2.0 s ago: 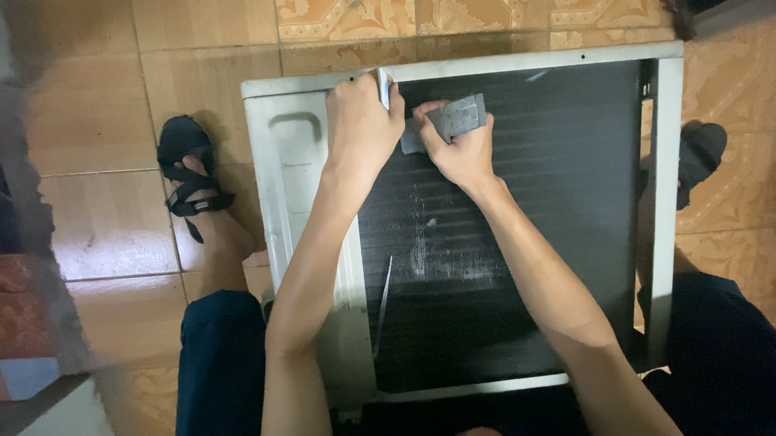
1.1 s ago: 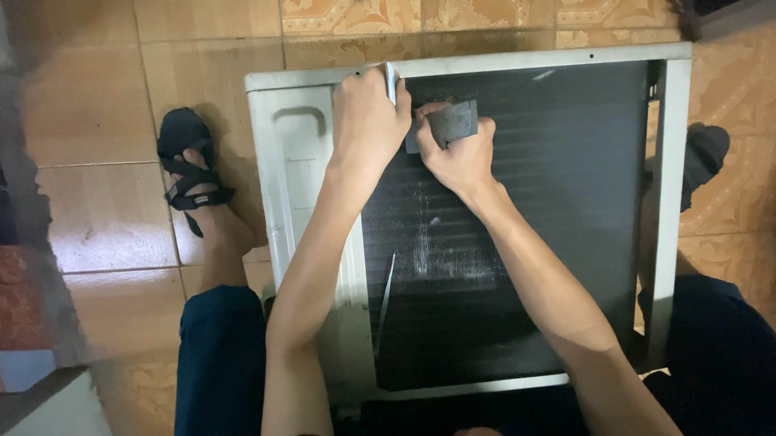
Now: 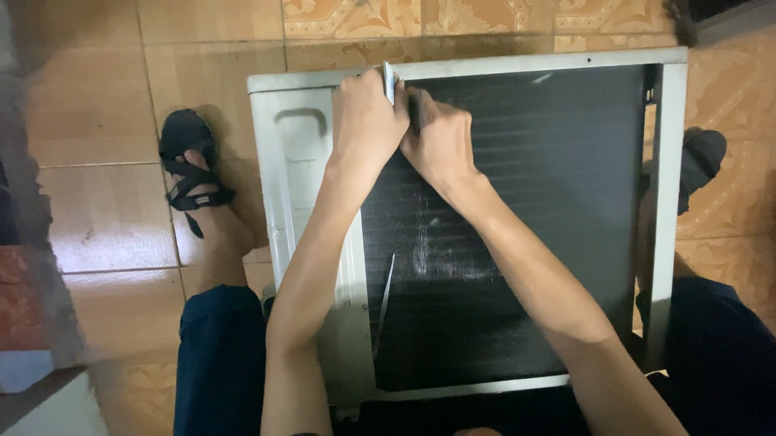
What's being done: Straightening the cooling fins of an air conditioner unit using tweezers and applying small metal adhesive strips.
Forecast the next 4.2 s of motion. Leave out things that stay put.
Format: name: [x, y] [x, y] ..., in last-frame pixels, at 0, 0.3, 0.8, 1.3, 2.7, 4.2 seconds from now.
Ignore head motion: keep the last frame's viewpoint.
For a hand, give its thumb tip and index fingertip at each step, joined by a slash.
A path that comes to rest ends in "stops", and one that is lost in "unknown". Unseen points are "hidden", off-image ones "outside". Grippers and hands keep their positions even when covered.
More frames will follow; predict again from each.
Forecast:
metal strip with white and blue label: [389, 84] [390, 84] [390, 82] [391, 80] [374, 76] [312, 268]
plain gray metal strip: [415, 113] [419, 99] [420, 95] [431, 83] [472, 106] outside
left hand: [397, 86]/[388, 97] [400, 88]/[388, 99] [398, 82]/[387, 100] [397, 84]/[387, 94] [385, 78]/[378, 78] [333, 266]/[327, 240]
right hand: [409, 124]/[412, 92] [401, 106]/[405, 83] [403, 94]/[405, 78] [408, 75]/[410, 78] [450, 93]/[451, 88] outside

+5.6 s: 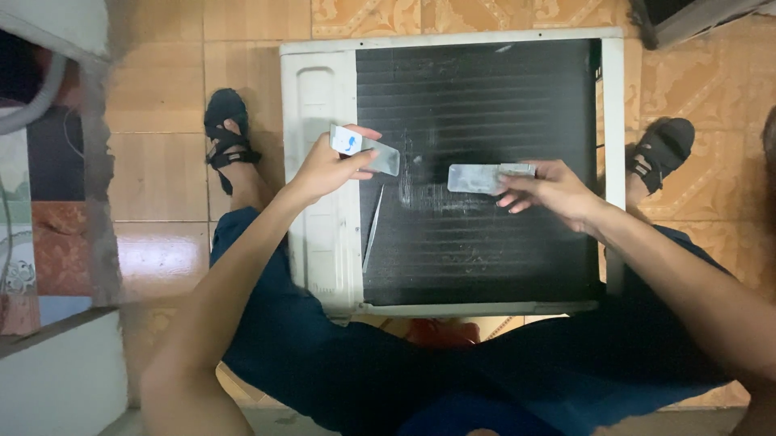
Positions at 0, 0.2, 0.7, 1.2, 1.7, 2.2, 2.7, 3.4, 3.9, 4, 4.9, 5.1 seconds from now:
metal strip with white and blue label: [365, 150] [368, 145] [389, 152] [399, 149] [398, 148] [410, 145] [418, 139] stops
plain gray metal strip: [491, 178] [492, 174] [502, 171] [498, 179] [496, 181] [485, 176] [530, 136] [536, 135] [527, 144] [525, 146] [512, 152] [511, 153]
left hand: [375, 154]/[380, 134] [372, 148]/[377, 132] [393, 159]/[394, 138] [407, 159]/[405, 139] [407, 155]/[403, 138] [417, 151]/[415, 137] [421, 148]/[418, 134] [420, 142]/[422, 127] stops
right hand: [502, 180]/[499, 179] [503, 169]/[501, 176] [514, 168]/[522, 187] [503, 171]/[534, 200] [503, 175]/[535, 204] [496, 170]/[512, 196] [544, 115]/[540, 132] [518, 142]/[515, 121] [508, 150]/[504, 132] [507, 153]/[502, 134] [496, 162]/[491, 145] [495, 162]/[489, 145]

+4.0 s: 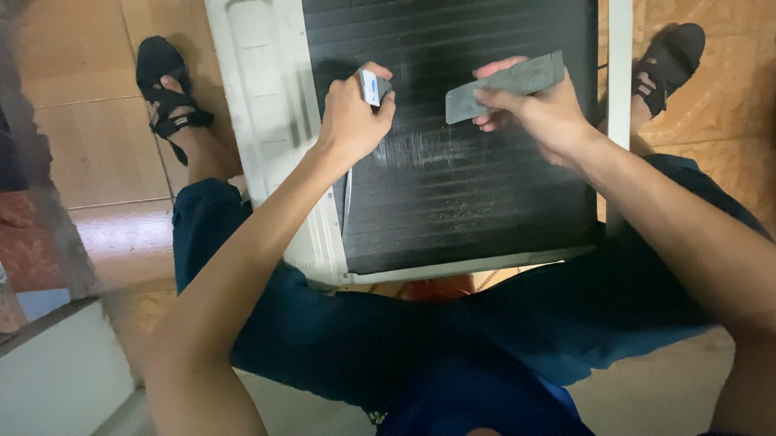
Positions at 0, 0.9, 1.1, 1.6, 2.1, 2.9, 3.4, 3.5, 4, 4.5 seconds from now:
plain gray metal strip: [504, 87] [490, 96] [489, 97] [488, 97] [487, 98] [433, 84] [429, 88] [427, 89] [427, 91] [419, 89]
right hand: [484, 99]/[477, 76] [473, 111]/[465, 90] [472, 111]/[463, 91] [470, 113]/[461, 90] [469, 116]/[460, 92] [424, 92]/[415, 76] [414, 94]/[409, 81] [413, 95]/[410, 81] [414, 95]/[409, 81] [405, 94]/[401, 81]

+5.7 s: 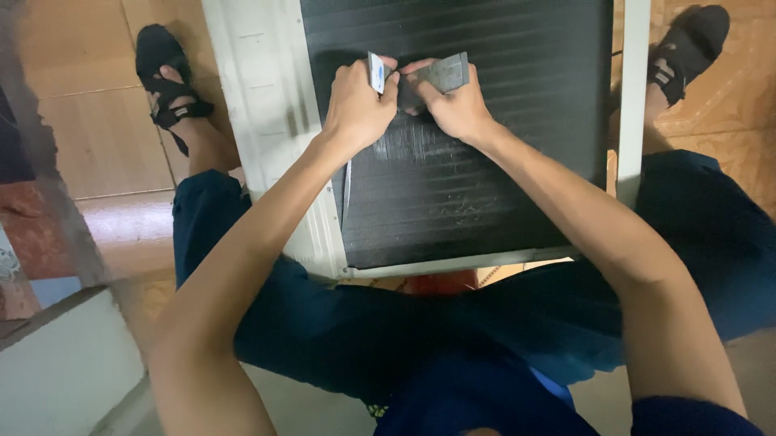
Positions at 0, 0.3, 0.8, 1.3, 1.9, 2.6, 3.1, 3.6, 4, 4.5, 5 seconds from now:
metal strip with white and blue label: [378, 74] [376, 71] [380, 71] [380, 86] [392, 94] [360, 64] [363, 67] [367, 71] stops
plain gray metal strip: [434, 80] [438, 80] [455, 64] [452, 65] [450, 64] [440, 71] [437, 74] [432, 78] [423, 70] stops
left hand: [390, 78]/[391, 71] [388, 79]/[390, 69] [390, 76]/[392, 71] [391, 96]/[389, 88] [393, 102]/[394, 100] [372, 69]/[374, 55] [376, 73]/[377, 60] [378, 76]/[380, 65] stops
right hand: [415, 83]/[404, 74] [425, 82]/[408, 72] [439, 60]/[432, 46] [436, 61]/[428, 47] [435, 61]/[427, 46] [426, 73]/[412, 57] [423, 73]/[410, 61] [421, 79]/[407, 64] [415, 71]/[403, 59] [399, 69]/[397, 63] [400, 71]/[398, 64]

